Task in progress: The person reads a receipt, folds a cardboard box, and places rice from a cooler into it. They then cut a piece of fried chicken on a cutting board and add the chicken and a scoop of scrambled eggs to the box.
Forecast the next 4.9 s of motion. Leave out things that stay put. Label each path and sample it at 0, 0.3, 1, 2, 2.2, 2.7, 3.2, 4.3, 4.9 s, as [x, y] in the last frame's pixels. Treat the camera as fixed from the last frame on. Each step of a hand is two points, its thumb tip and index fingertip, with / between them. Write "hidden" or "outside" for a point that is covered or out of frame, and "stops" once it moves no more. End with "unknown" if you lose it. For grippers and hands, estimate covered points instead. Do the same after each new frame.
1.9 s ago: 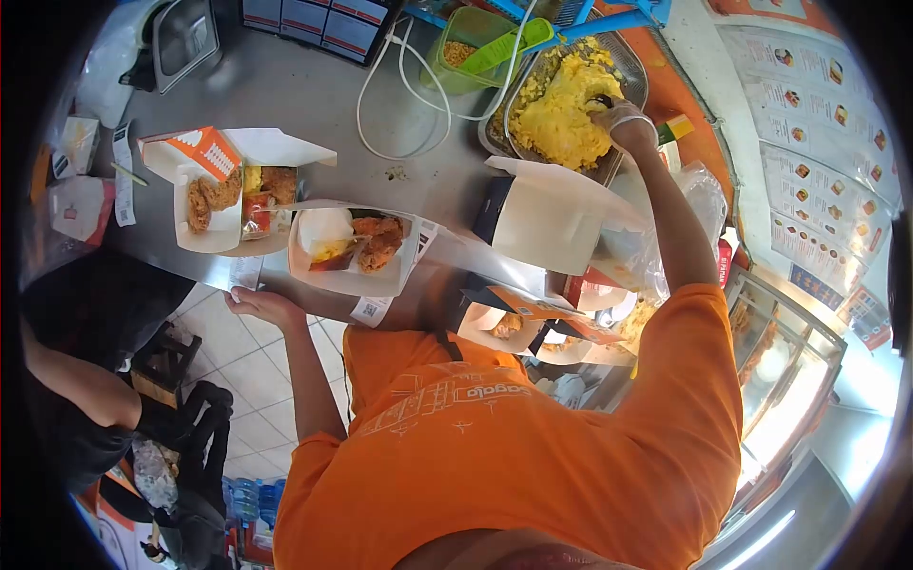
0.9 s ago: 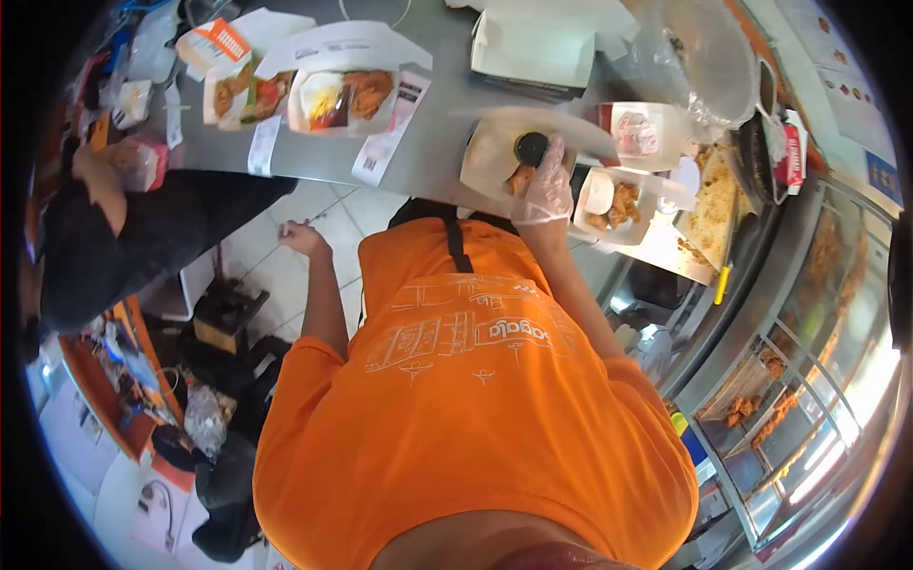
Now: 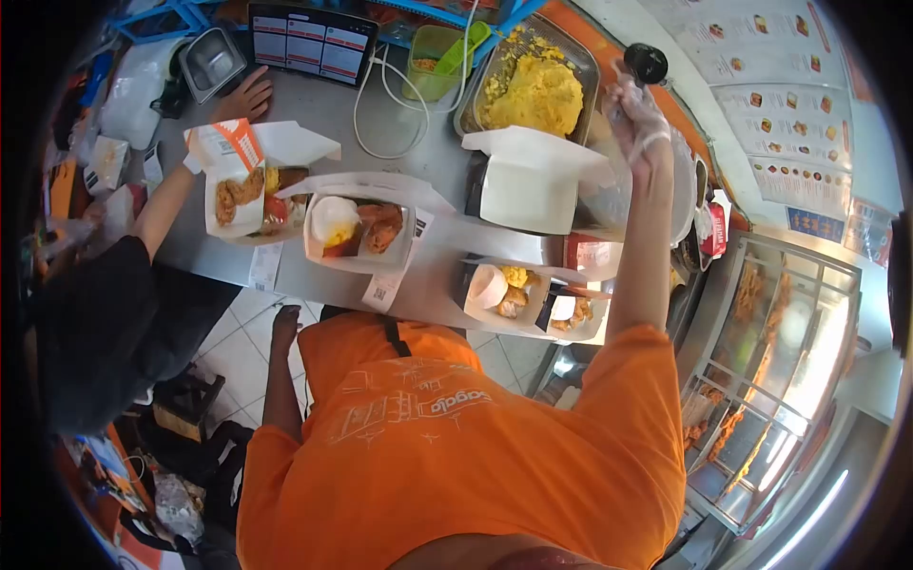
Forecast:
black serving scoop: [643, 64] [584, 88] [556, 91] [598, 313] [624, 364] [569, 406] [634, 369] [537, 103] [537, 103]
left hand: [299, 315]/[298, 307] [281, 320]/[286, 317] [294, 309]/[297, 308] [330, 337]/[334, 333] [372, 351]/[368, 349] [436, 363]/[435, 358] [363, 369]/[354, 352] [429, 109]/[450, 97] outside
right hand: [624, 93]/[629, 75] [584, 102]/[598, 87] [555, 109]/[568, 104] [584, 318]/[616, 319] [604, 358]/[619, 358] [570, 413]/[562, 411] [633, 366]/[627, 366] [635, 198]/[637, 177] [608, 387]/[619, 374]

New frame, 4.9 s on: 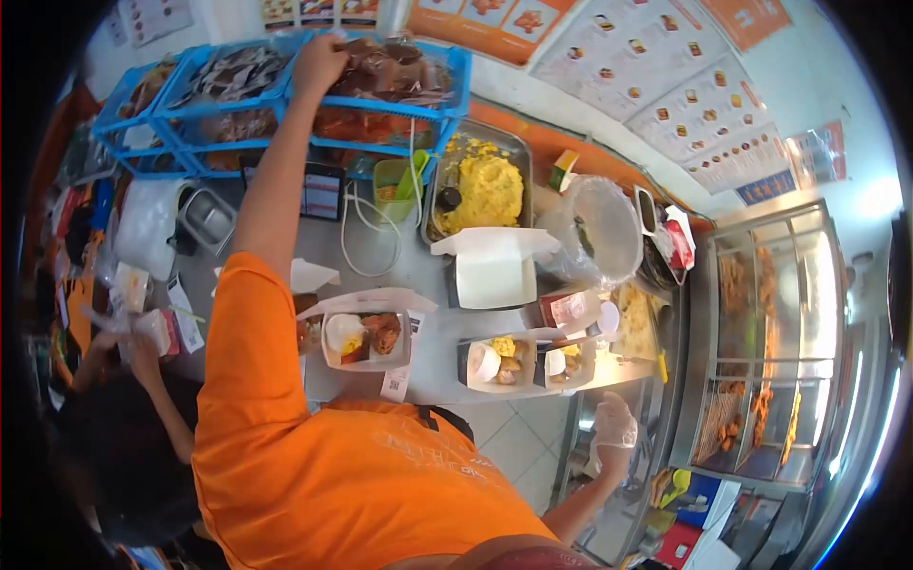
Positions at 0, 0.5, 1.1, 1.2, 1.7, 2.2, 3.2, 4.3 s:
brown sauce packet: hidden [361, 46] [477, 327] [484, 337] hidden hidden hidden hidden
left hand: [342, 52]/[342, 46] [390, 58]/[385, 56] [525, 358]/[511, 355] [520, 364]/[505, 364] [566, 373]/[566, 364] [530, 454]/[526, 446] [336, 435]/[334, 434] [276, 448]/[280, 448]
right hand: [603, 410]/[609, 395] [598, 392]/[602, 380] [617, 430]/[620, 418] [619, 433]/[622, 421] [611, 446]/[611, 436] [580, 440]/[576, 434] [460, 262]/[452, 248] [362, 151]/[370, 144]

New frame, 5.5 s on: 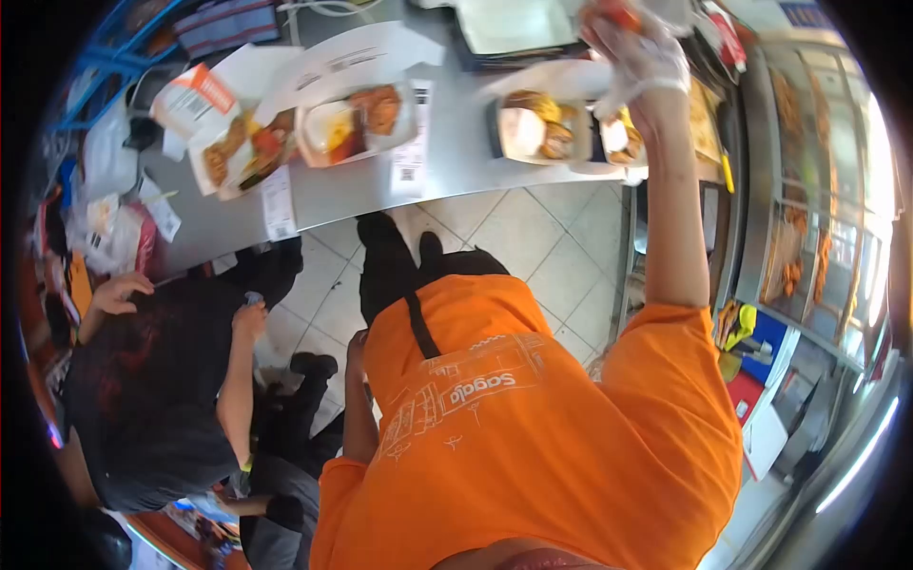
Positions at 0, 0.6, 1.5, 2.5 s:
red sauce packet: [615, 14] [676, 144] [653, 127] hidden
left hand: [372, 332]/[374, 329] [359, 308]/[362, 305] [342, 302]/[347, 296] [151, 127]/[171, 130]
right hand: [604, 29]/[600, 15] [671, 159]/[673, 145] [600, 197]/[590, 190] [519, 185]/[518, 200]

